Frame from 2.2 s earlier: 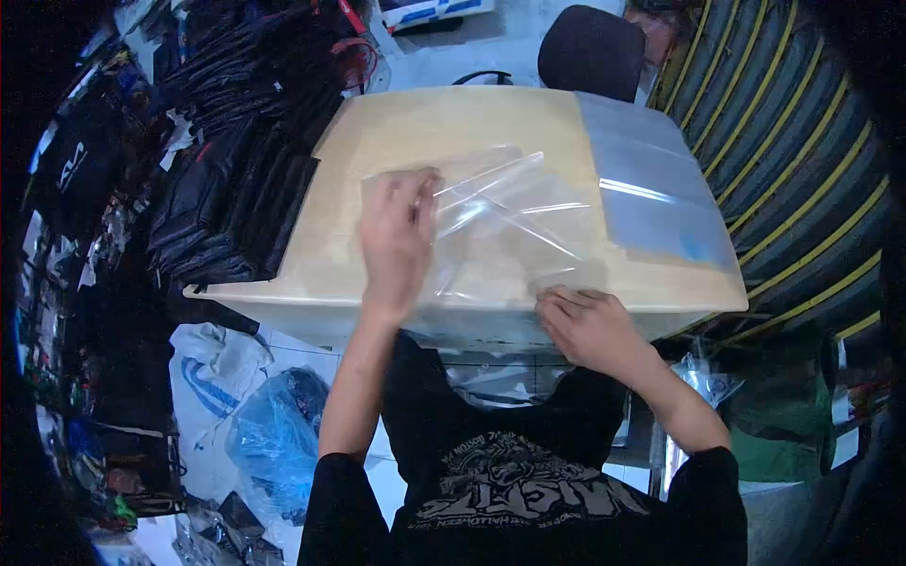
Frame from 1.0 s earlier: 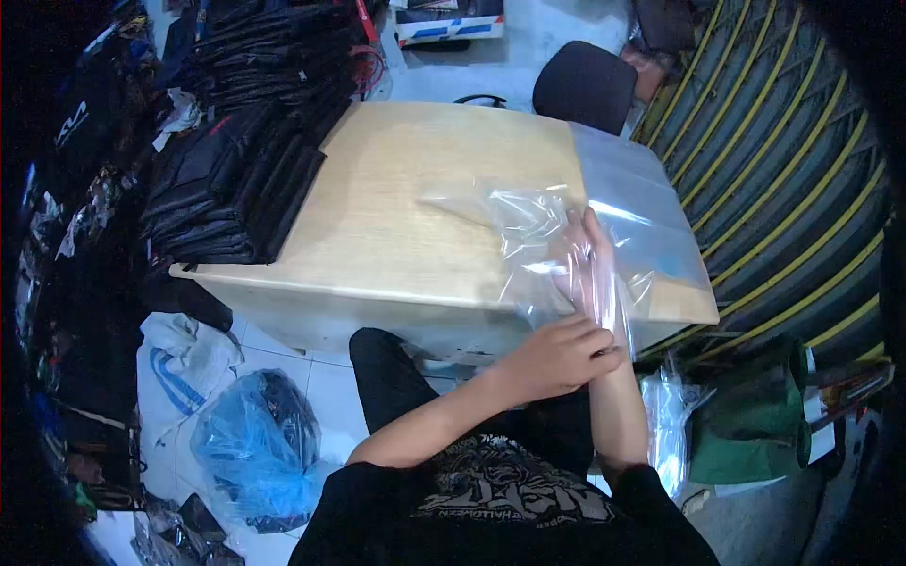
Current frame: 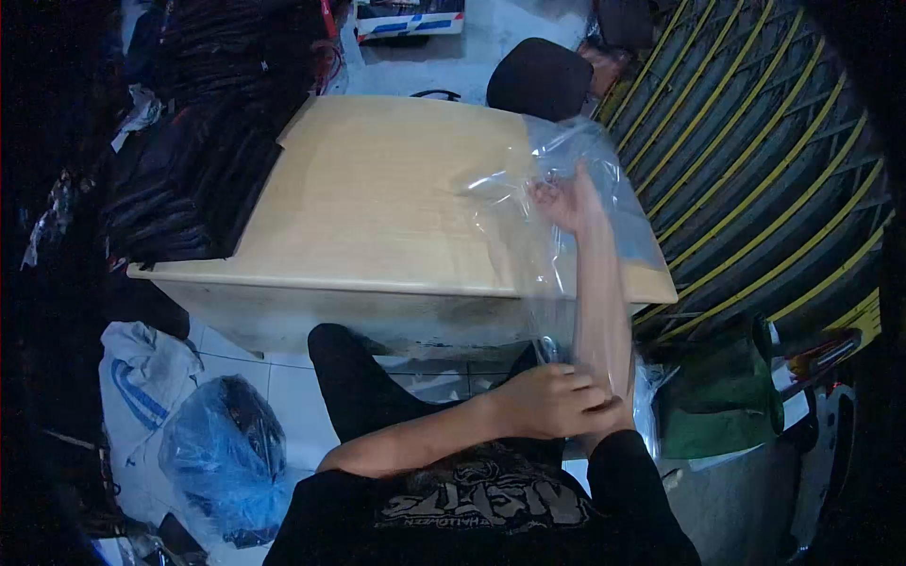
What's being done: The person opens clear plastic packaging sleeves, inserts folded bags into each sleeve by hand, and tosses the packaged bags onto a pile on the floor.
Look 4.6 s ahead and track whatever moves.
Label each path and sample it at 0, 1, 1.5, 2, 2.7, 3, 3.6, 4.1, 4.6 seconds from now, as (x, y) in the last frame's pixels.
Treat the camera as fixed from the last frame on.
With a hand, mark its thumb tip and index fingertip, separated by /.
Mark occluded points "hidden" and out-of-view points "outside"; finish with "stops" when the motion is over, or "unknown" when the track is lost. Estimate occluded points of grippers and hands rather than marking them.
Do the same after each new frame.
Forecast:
clear plastic sleeve: (571, 255) (594, 267) (561, 214) (541, 216) (502, 227) (495, 238) (484, 235) (477, 206) (448, 172)
left hand: (592, 411)/(614, 402) (612, 465)/(641, 450) (469, 312)/(460, 288) (548, 261)/(533, 229) (440, 91)/(429, 85) (446, 118)/(426, 104) (443, 109)/(424, 112) (450, 150)/(434, 141) (446, 274)/(450, 250)
right hand: (584, 153)/(543, 172) (621, 125)/(592, 109) (656, 111)/(608, 74) unknown

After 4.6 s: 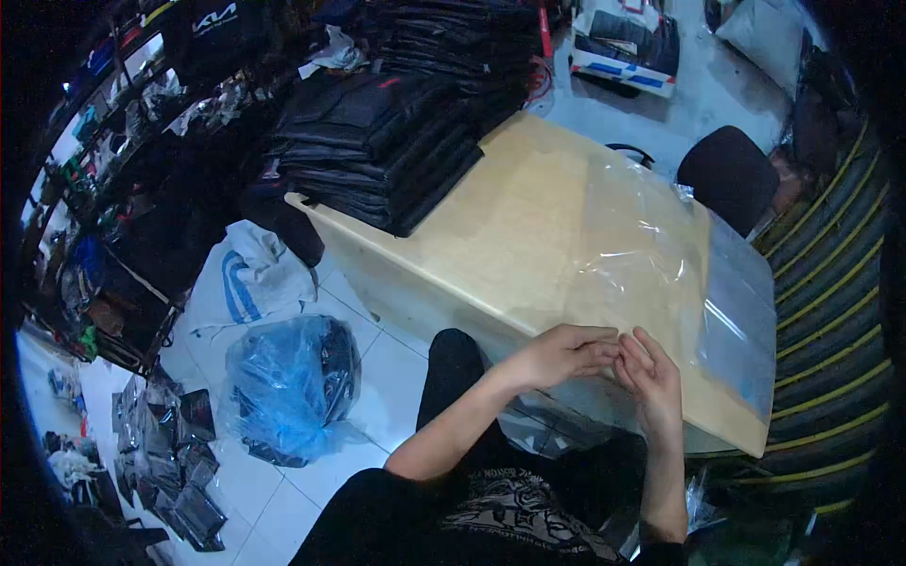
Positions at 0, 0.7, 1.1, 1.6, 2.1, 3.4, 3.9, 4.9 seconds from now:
black ViewSonic bag: (347, 110) (350, 112) (341, 142) (356, 314) (428, 359) (605, 337) (740, 419) (664, 424)
left hand: (601, 355)/(612, 332) (320, 245)/(333, 235) (270, 157)/(287, 147) (287, 356)/(269, 307) (368, 383)/(351, 363) (519, 481)/(521, 381) (606, 470)/(629, 398) (619, 291)/(618, 286)
right hand: (633, 355)/(637, 330) (358, 155)/(359, 134) (355, 194)/(348, 172) (428, 296)/(428, 238) (487, 371)/(497, 340) (642, 372)/(632, 323) (729, 436)/(747, 391) (670, 463)/(678, 405)

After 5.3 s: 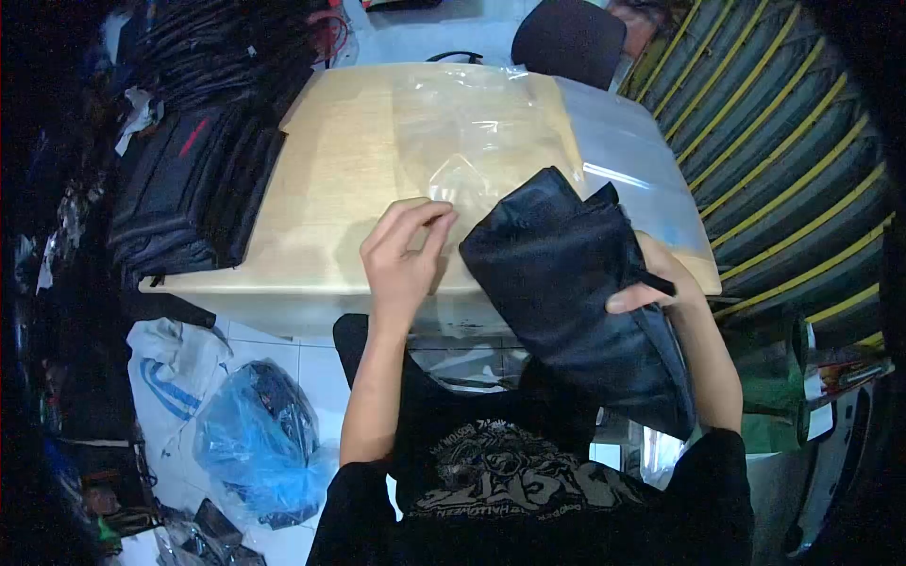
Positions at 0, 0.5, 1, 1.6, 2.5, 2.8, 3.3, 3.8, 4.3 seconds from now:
clear plastic sleeve: (478, 149) (463, 158) (456, 164) (422, 168) (402, 158) (389, 156) (402, 151) (432, 165) (445, 167)
black ViewSonic bag: (580, 297) (580, 348) (589, 302) (584, 307) (551, 282) (498, 270) (488, 264) (496, 278) (485, 254)
left hand: (447, 217)/(442, 210) (433, 210)/(427, 207) (446, 249)/(440, 241) (461, 251)/(457, 247) (459, 255)/(457, 235) (407, 251)/(402, 232) (411, 268)/(410, 260) (439, 276)/(442, 268) (451, 287)/(451, 267)
right hand: (609, 310)/(580, 241) (611, 304)/(565, 275) (604, 284)/(565, 260) (561, 287)/(557, 183) (492, 233)/(529, 135) (491, 183)/(492, 145) (556, 173)/(533, 184) (590, 268)/(573, 252) (651, 300)/(597, 265)

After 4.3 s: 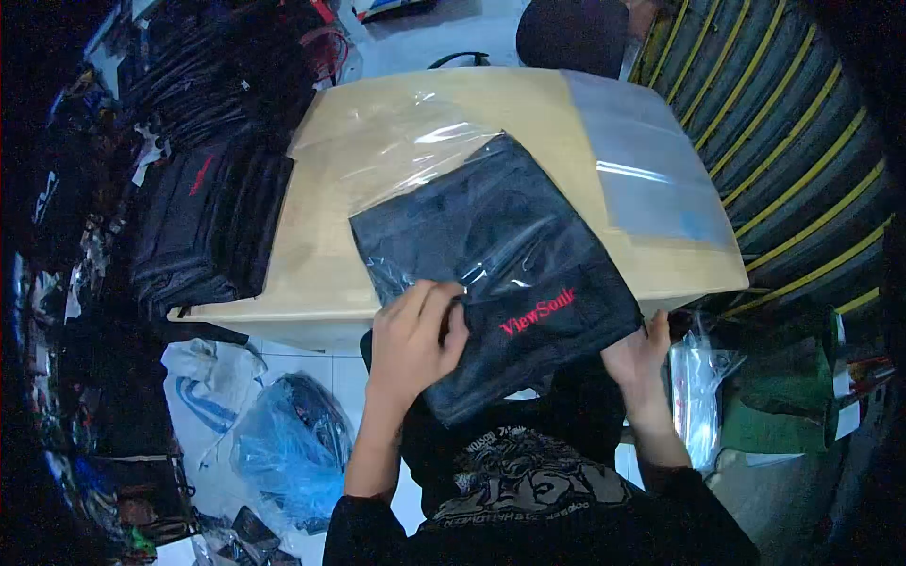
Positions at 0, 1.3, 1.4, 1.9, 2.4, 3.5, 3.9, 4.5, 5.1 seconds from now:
clear plastic sleeve: (439, 191) (514, 230) (520, 222) (499, 230) (518, 245) (510, 248) (516, 258) (514, 264) (503, 282)
black ViewSonic bag: (493, 272) (499, 178) (506, 172) (487, 197) (508, 203) (496, 212) (503, 218) (501, 220) (494, 232)
left hand: (457, 310)/(455, 292) (538, 342)/(541, 309) (467, 187)/(459, 164) (463, 128)/(438, 114) (465, 129)/(439, 114) (512, 380)/(453, 331) (468, 386)/(449, 360) (435, 385)/(420, 371) (434, 437)/(425, 439)
right hand: (666, 310)/(609, 274) (531, 342)/(522, 321) (600, 445)/(557, 422) (488, 130)/(499, 106) (516, 133)/(521, 114) (629, 318)/(637, 301) (639, 332)/(649, 308) (643, 342)/(650, 332) (628, 370)/(620, 343)

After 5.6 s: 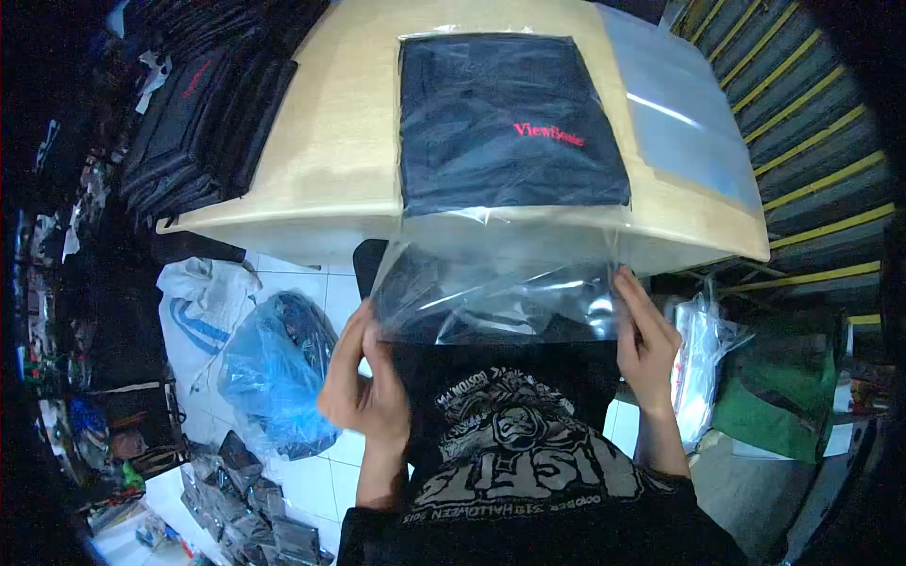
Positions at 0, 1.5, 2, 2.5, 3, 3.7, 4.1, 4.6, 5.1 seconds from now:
clear plastic sleeve: (507, 181) (491, 207) (501, 216) (502, 206) (504, 207) (493, 202) (353, 357) (315, 455) (357, 414)
black ViewSonic bag: (507, 125) (488, 142) (501, 148) (502, 149) (498, 150) (488, 150) (321, 308) (286, 448) (354, 410)
left hand: (363, 328)/(358, 312) (397, 384)/(372, 357) (467, 46)/(451, 22) (449, 55)/(425, 29) (409, 272)/(404, 269) (404, 260)/(413, 269) (299, 493)/(295, 473) (292, 492)/(295, 485) (345, 449)/(348, 448)
right hand: (629, 312)/(621, 278) (613, 358)/(598, 327) (513, 59)/(526, 36) (546, 72)/(555, 48) (618, 247)/(616, 254) (602, 257)/(593, 261) (618, 365)/(572, 361) (339, 331)/(352, 340) (368, 313)/(368, 315)

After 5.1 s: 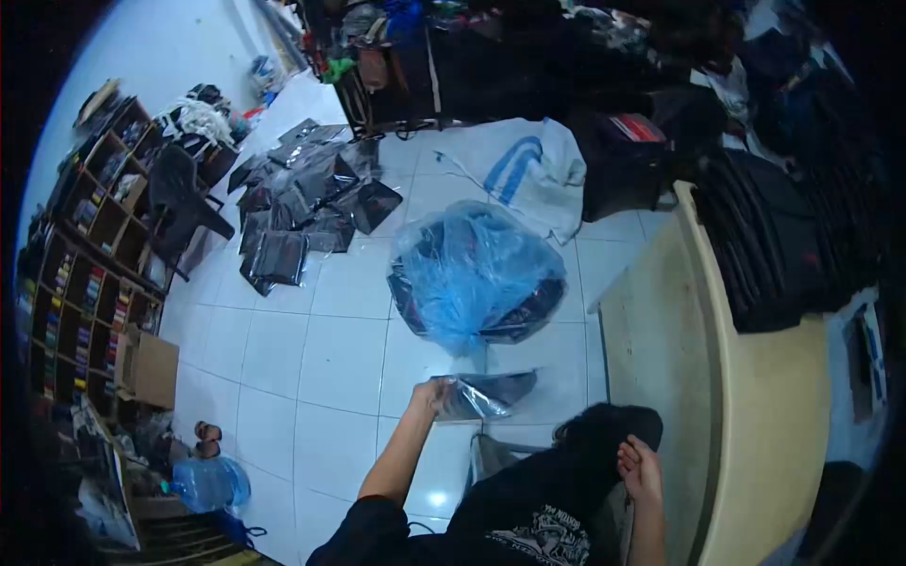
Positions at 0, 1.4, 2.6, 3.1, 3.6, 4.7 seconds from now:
left hand: (445, 377)/(446, 380) (535, 392)/(534, 380) outside outside outside unknown
right hand: (639, 441)/(630, 436) (634, 445)/(627, 437) outside outside unknown

